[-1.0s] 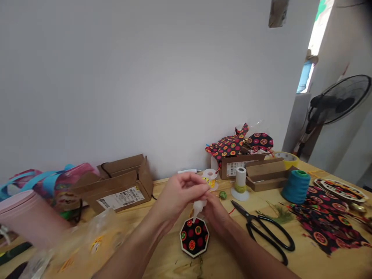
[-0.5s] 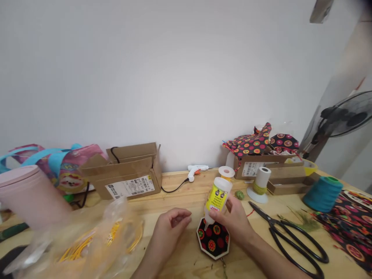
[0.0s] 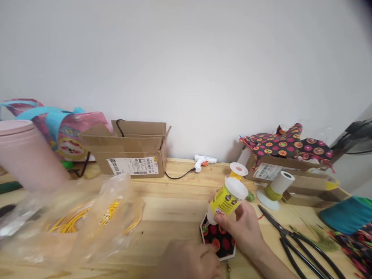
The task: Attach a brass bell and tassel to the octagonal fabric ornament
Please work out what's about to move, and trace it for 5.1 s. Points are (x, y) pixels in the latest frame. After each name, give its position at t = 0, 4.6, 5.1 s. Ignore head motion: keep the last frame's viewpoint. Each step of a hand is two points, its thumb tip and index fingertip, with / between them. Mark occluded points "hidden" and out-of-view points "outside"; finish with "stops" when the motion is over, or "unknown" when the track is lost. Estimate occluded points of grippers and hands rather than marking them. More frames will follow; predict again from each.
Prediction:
glue bottle with yellow label: (227, 201) (225, 196) (231, 193)
right hand: (213, 214)/(216, 205) (218, 201)/(217, 195) (231, 191)/(228, 190)

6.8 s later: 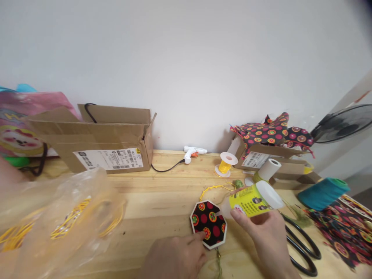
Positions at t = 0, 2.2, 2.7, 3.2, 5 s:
glue bottle with yellow label: (251, 201) (312, 174) (282, 176) (257, 192) (237, 216)
right hand: (234, 206)/(238, 190) (285, 176)/(290, 165) (254, 180)/(253, 166) (238, 200)/(241, 189) (217, 233)/(221, 211)

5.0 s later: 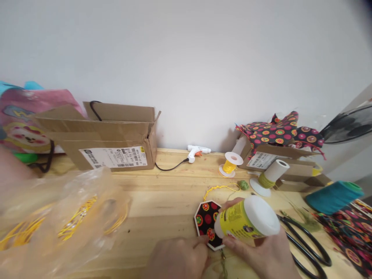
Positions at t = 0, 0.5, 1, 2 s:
glue bottle with yellow label: (244, 219) (238, 212) (259, 180) (262, 187)
right hand: (224, 235)/(227, 213) (221, 233)/(219, 211) (241, 190)/(242, 183) (251, 195)/(251, 182)

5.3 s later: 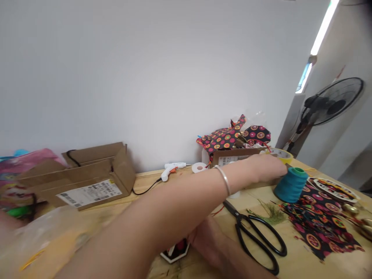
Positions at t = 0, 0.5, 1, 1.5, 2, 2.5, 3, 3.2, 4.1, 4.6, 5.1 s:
glue bottle with yellow label: hidden (193, 199) (194, 197) (202, 192) (202, 192) (197, 198) (194, 199) (193, 200) (195, 197) (186, 204) (183, 213)
left hand: (271, 174)/(268, 178) (148, 204)/(150, 209) (169, 225)/(174, 229) (178, 225)/(181, 235) (177, 226)/(182, 233) (158, 254)/(168, 254) (161, 258)/(170, 257) (162, 261)/(171, 258) (161, 259)/(169, 258) (164, 259)/(170, 261) (165, 261)/(171, 260)
right hand: (186, 208)/(178, 206) (193, 193)/(191, 192) (194, 193)/(192, 192) (202, 187)/(199, 182) (202, 187)/(199, 183) (187, 199)/(192, 191) (184, 201)/(190, 193) (183, 203)/(189, 196) (189, 198)/(190, 194) (174, 213)/(181, 202) (167, 228)/(176, 219)

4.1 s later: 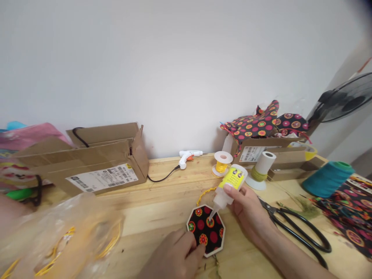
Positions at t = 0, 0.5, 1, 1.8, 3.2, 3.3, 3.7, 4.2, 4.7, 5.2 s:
glue bottle with yellow label: (230, 186) (221, 193) (219, 203) (229, 187) (238, 182) (239, 183) (239, 182) (241, 182) (242, 181) (243, 179)
left hand: (203, 252)/(206, 249) (205, 252)/(205, 252) (203, 253)/(205, 250) (197, 243)/(204, 237) (196, 229)/(205, 224) (197, 228)/(205, 225) (197, 219)/(196, 225) (211, 239)/(216, 218) (213, 243)/(216, 220) (188, 230)/(198, 217)
right hand: (225, 187)/(222, 182) (210, 202)/(213, 191) (203, 218)/(209, 208) (215, 193)/(220, 185) (228, 185)/(229, 178) (229, 185)/(230, 178) (229, 183)/(229, 175) (232, 183)/(230, 176) (233, 184)/(231, 176) (236, 180)/(231, 175)

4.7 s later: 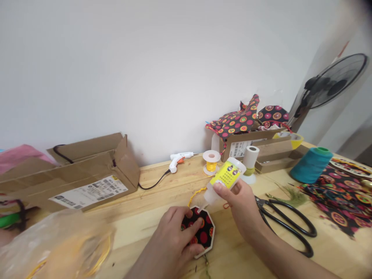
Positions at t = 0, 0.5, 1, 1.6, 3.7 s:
glue bottle with yellow label: (225, 180) (226, 177) (250, 171) (368, 192) outside
left hand: (203, 245)/(205, 221) (175, 236)/(185, 221) (165, 249)/(173, 256) (273, 173)/(267, 171) (300, 155)/(291, 151)
right hand: (215, 184)/(216, 175) (219, 180)/(216, 175) (263, 166)/(239, 162) outside/(337, 171) outside/(348, 186)

